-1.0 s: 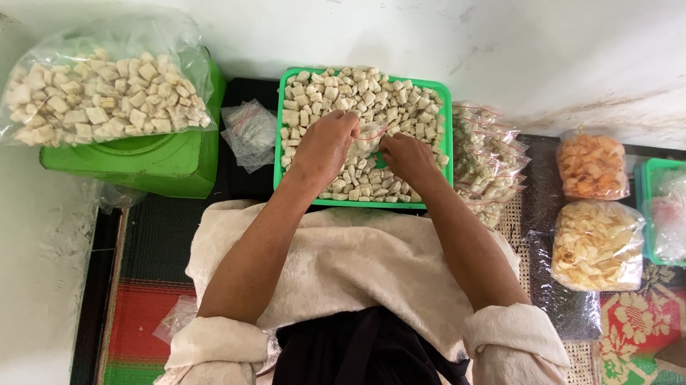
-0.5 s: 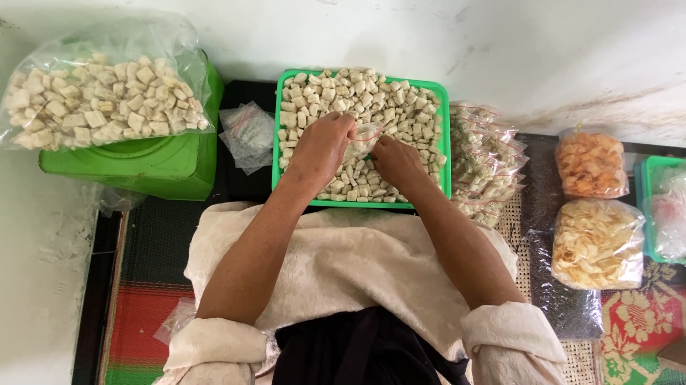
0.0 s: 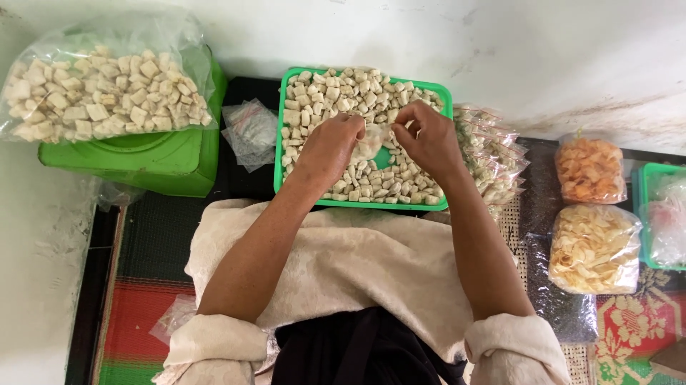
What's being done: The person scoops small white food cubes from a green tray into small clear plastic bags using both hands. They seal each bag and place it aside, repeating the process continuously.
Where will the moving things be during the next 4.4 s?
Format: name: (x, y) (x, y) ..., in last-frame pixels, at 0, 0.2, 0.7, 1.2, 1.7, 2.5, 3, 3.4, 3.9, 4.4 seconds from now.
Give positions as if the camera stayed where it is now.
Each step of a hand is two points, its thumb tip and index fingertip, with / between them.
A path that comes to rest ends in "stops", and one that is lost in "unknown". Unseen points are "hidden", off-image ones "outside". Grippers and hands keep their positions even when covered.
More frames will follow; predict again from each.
right hand: (398, 127)/(399, 121) (387, 133)/(389, 130) (388, 135)/(376, 135) (396, 159)/(390, 156) (390, 150)/(386, 147) (383, 140)/(374, 139) (404, 152)/(401, 151) (386, 161)/(389, 152) (394, 151)/(390, 143) (383, 165)/(383, 155)

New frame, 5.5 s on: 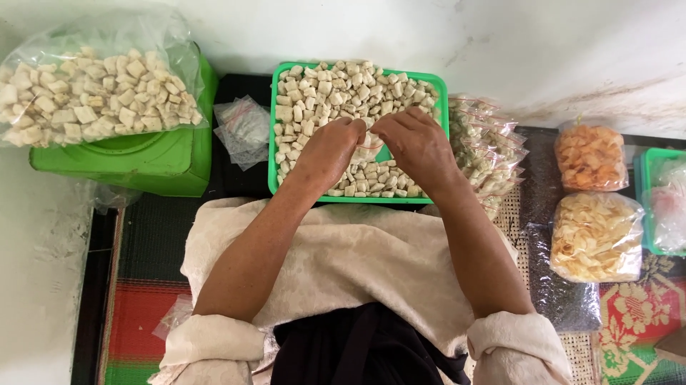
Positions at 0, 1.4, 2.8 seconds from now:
small clear zip bag: (367, 148) (370, 158) (518, 199)
left hand: (349, 146)/(356, 146) (364, 140)/(369, 141) (369, 132)/(374, 124)
right hand: (377, 129)/(372, 131) (379, 140)/(380, 137) (540, 194)/(533, 188)

